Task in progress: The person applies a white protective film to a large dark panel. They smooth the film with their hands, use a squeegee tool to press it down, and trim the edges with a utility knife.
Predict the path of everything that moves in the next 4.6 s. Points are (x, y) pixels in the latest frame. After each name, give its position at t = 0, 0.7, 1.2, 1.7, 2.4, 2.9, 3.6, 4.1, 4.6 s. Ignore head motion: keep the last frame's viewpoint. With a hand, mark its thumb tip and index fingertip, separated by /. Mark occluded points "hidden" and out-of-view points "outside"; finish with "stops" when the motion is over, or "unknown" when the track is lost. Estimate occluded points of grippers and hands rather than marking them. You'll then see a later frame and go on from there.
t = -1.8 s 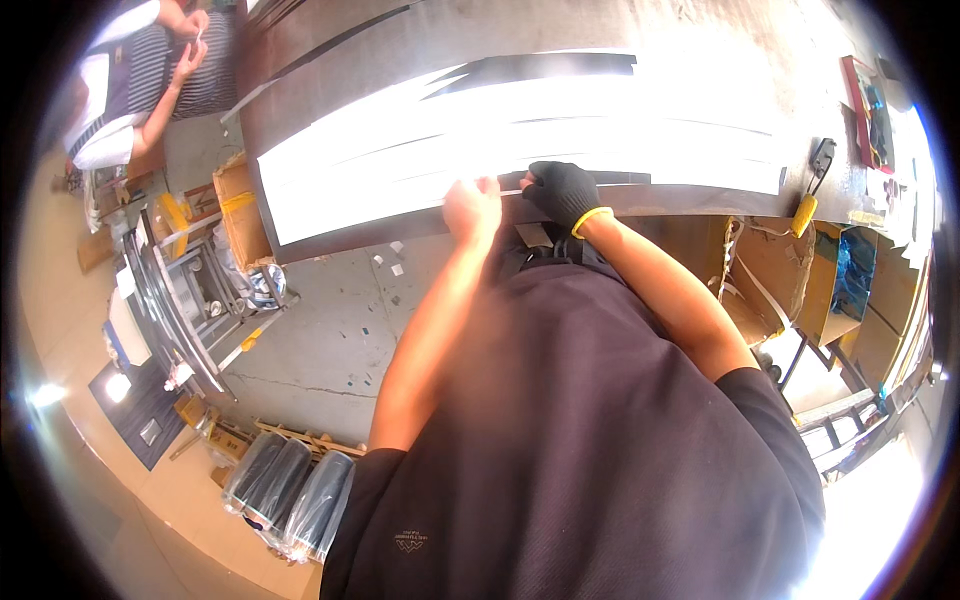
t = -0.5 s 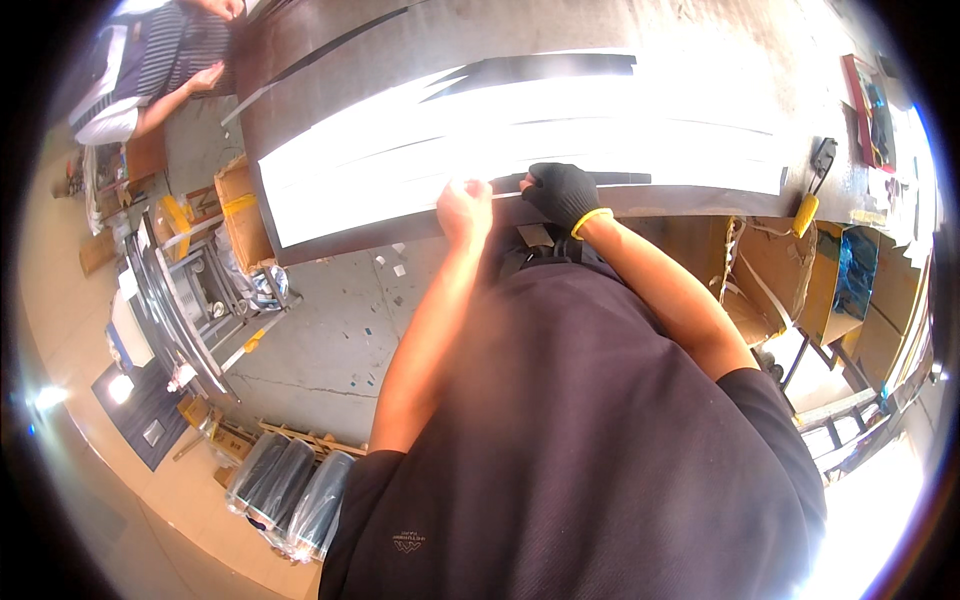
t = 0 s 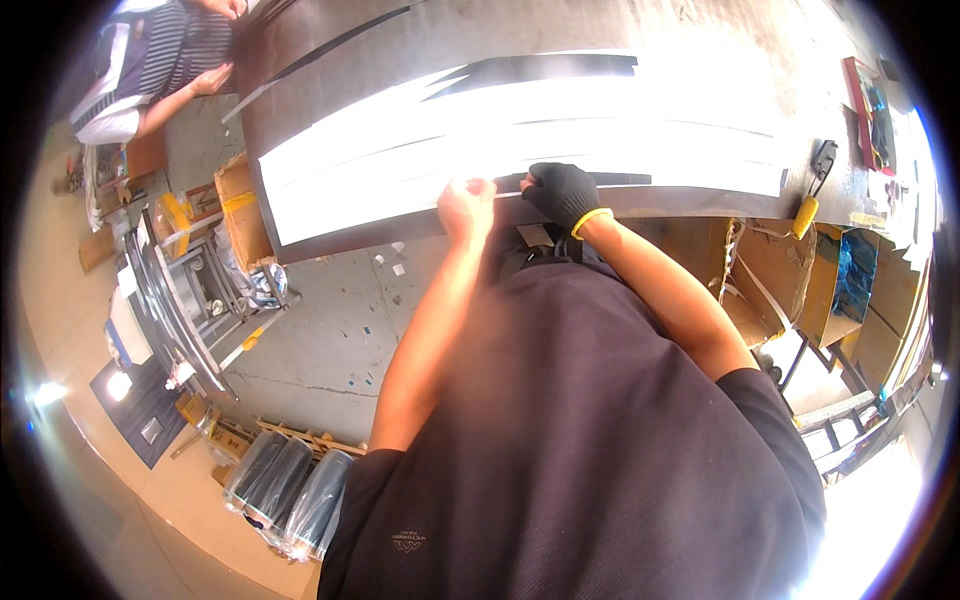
narrow white liner strip: (506, 193) (506, 193) (499, 195) (504, 195) (498, 195) (439, 206) (429, 210) (408, 216) (401, 217)
long black decal strip with white backing: (543, 178) (543, 179) (543, 178) (543, 178) (542, 177) (528, 182) (522, 184) (518, 187) (504, 190)
left hand: (485, 181)/(475, 183) (490, 179)/(478, 188) (469, 186)/(461, 192) (488, 185)/(477, 189) (468, 186)/(458, 190) (348, 230)/(349, 229) (366, 226)/(367, 223) (467, 217)/(442, 203) (416, 211)/(411, 211)
right hand: (521, 192)/(534, 192) (520, 191)/(533, 191) (517, 193)/(529, 192) (518, 191)/(530, 190) (519, 192)/(531, 192) (523, 186)/(535, 185) (531, 202)/(536, 193) (483, 221)/(474, 199) (477, 246)/(454, 208)

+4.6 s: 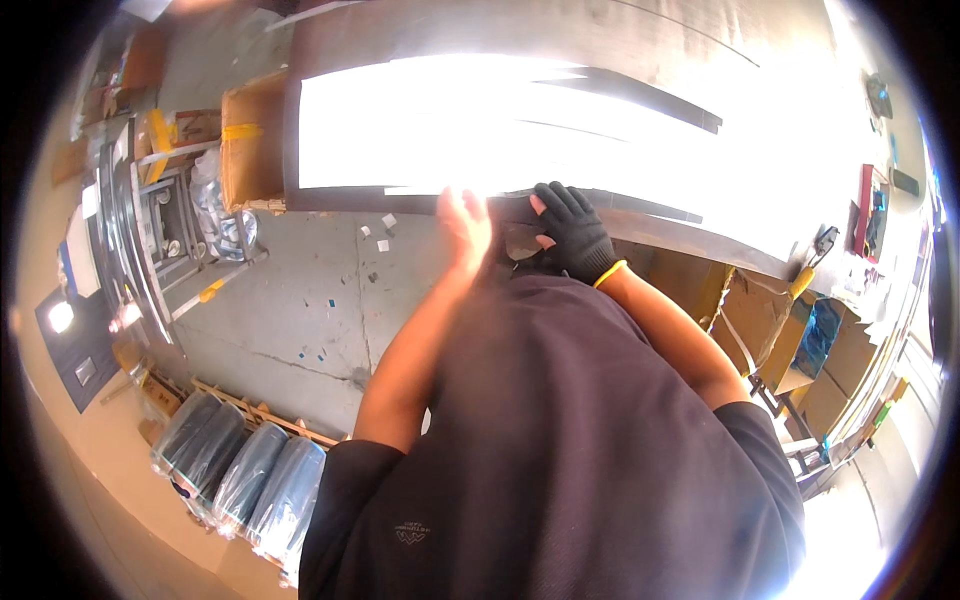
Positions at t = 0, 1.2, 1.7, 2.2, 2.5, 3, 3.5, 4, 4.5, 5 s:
narrow white liner strip: (454, 190) (282, 167) hidden hidden hidden hidden hidden hidden hidden hidden
long black decal strip with white backing: (585, 196) (553, 200) (594, 208) (596, 221) (586, 224) (561, 207) (539, 184) (493, 179) (456, 185) (433, 173)
left hand: (474, 188)/(466, 187) (258, 178)/(255, 185) (327, 194)/(310, 188) (430, 224)/(425, 214) (491, 227)/(499, 216) (442, 185)/(450, 172) (404, 170)/(416, 162) (397, 169)/(413, 159) (375, 171)/(393, 160) (344, 168)/(346, 160)
right hand: (541, 242)/(529, 198) (559, 223)/(551, 200) (590, 238)/(595, 199) (615, 236)/(614, 227) (615, 222)/(619, 230) (614, 211)/(610, 206) (617, 201)/(618, 190) (454, 174)/(456, 162) (408, 187)/(417, 185) (396, 165)/(406, 165)

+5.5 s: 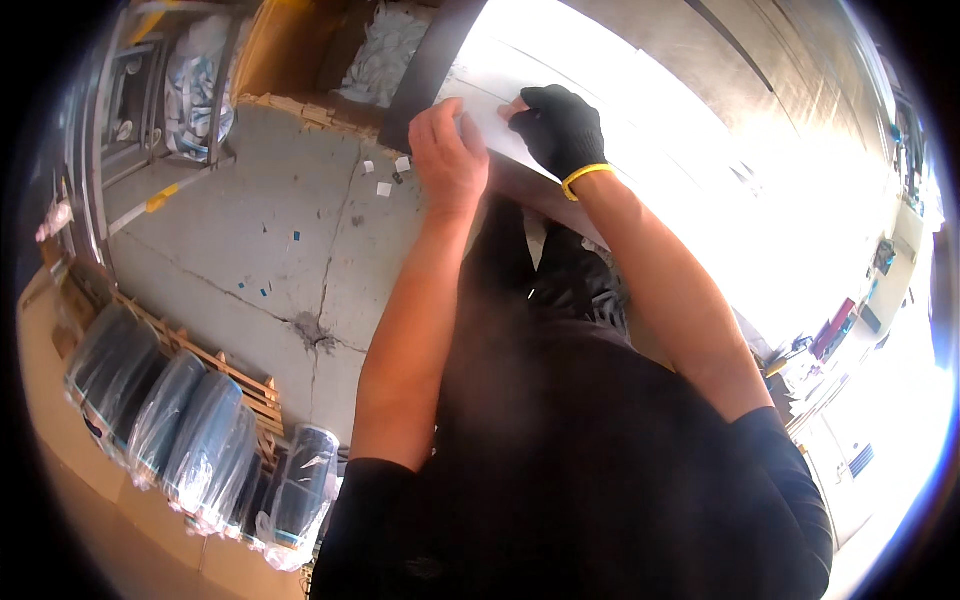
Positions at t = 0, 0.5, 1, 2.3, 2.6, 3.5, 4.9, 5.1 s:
left hand: (465, 116)/(459, 102) (466, 115)/(456, 100) (469, 116)/(457, 99) (469, 121)/(477, 84) (467, 121)/(475, 84) (448, 123)/(457, 85) (442, 118)/(453, 83) (436, 116)/(447, 82)
right hand: (505, 111)/(521, 116) (507, 111)/(514, 114) (506, 109)/(518, 114) (501, 107)/(517, 113) (505, 115)/(528, 126) (639, 201)/(650, 206) (632, 199)/(641, 204) (632, 195)/(639, 201)

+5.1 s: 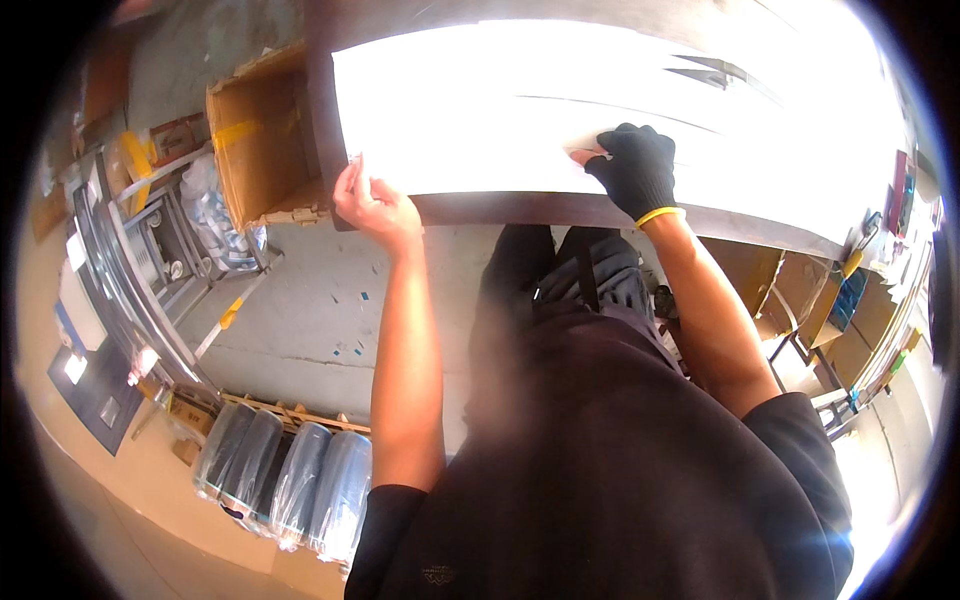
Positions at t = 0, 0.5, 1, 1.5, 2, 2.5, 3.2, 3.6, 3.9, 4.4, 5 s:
long black decal strip with white backing: (537, 151) (543, 150) (552, 153) (582, 157) (601, 165) (603, 163) (606, 164) (603, 164) (603, 160) (605, 148) (605, 148)
left hand: (374, 181)/(363, 152) (487, 176)/(471, 137) (533, 182)/(529, 141) (526, 183)/(527, 140) (519, 184)/(522, 144) (519, 184)/(523, 142) (523, 184)/(527, 142) stops
right hand: (585, 154)/(599, 155) (573, 153)/(599, 156) (589, 162)/(607, 158) (724, 187)/(732, 201) (723, 179)/(726, 196) (721, 178)/(725, 193) (726, 182)/(728, 195) (723, 180)/(729, 194) (732, 191)/(741, 181) (585, 212)/(599, 155) (740, 202)/(770, 179)

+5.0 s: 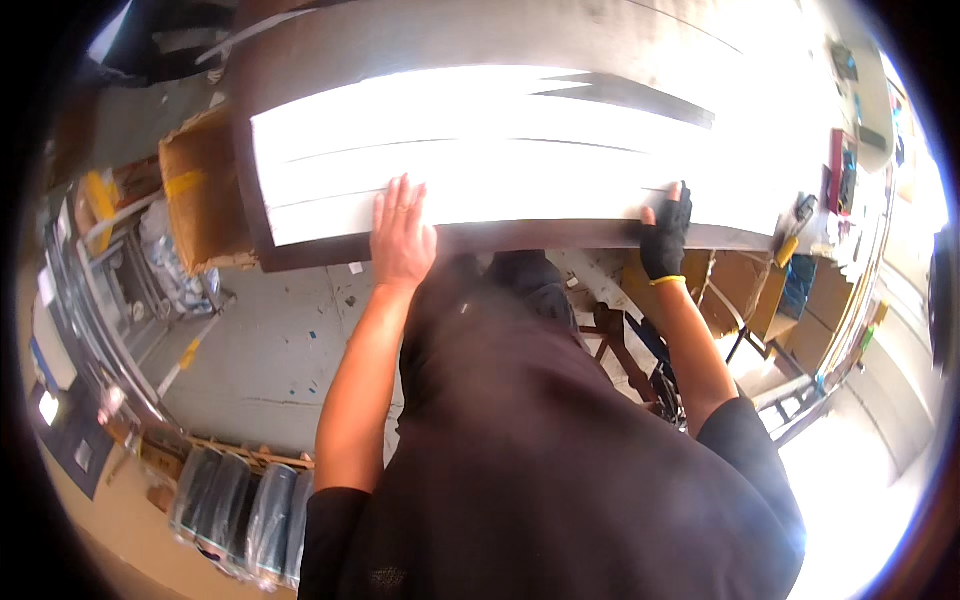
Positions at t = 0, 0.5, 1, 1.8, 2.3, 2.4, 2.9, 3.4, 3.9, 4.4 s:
short tapered white backing piece: hidden hidden hidden hidden (459, 178) (464, 176) (461, 174) (144, 297) hidden hidden
left hand: (423, 221)/(422, 182) (479, 234)/(462, 192) (493, 220)/(480, 179) (474, 218)/(472, 183) (508, 204)/(466, 165) (522, 195)/(481, 155) (473, 188)/(465, 156) (145, 305)/(121, 303) (226, 213)/(193, 213) (478, 227)/(478, 191)
right hand: (645, 209)/(674, 181) (445, 248)/(421, 200) (374, 255)/(335, 224) (462, 232)/(452, 185) (632, 223)/(640, 184) (626, 223)/(633, 186) (605, 225)/(613, 191) (580, 226)/(592, 195) (559, 235)/(561, 226) (509, 194)/(520, 191)

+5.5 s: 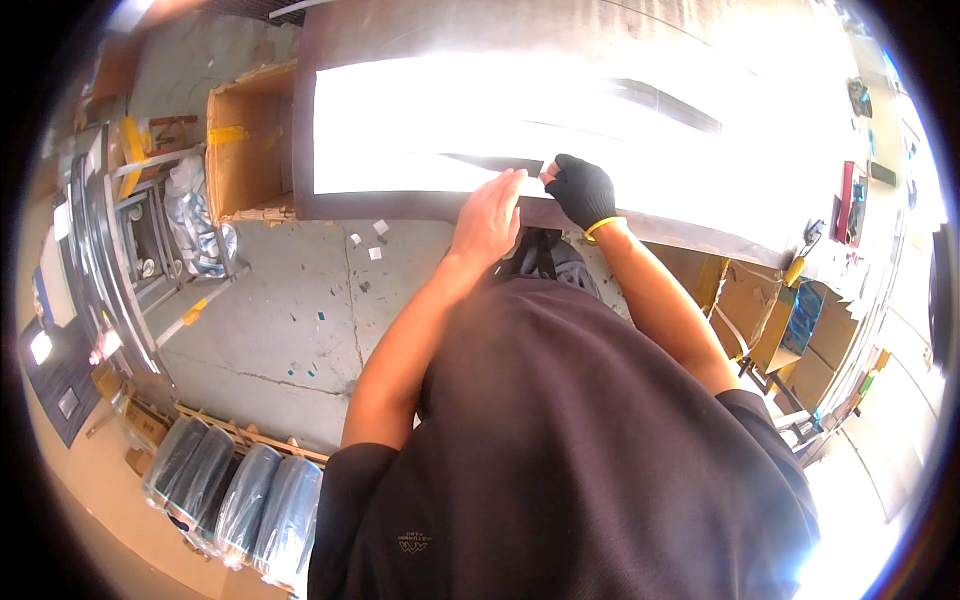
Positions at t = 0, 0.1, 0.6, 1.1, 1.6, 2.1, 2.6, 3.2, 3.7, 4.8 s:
long white backing piece: (603, 181) (602, 182) (604, 182) (604, 182) (603, 182) (601, 183) (602, 181) (602, 178) (607, 184) (745, 323)
right hand: (549, 178)/(553, 178) (548, 178)/(553, 177) (549, 176)/(553, 177) (548, 175)/(553, 175) (546, 184)/(555, 177) (540, 179)/(548, 177) (551, 174)/(558, 175) (584, 177)/(590, 177) (537, 188)/(554, 164) (730, 352)/(721, 363)

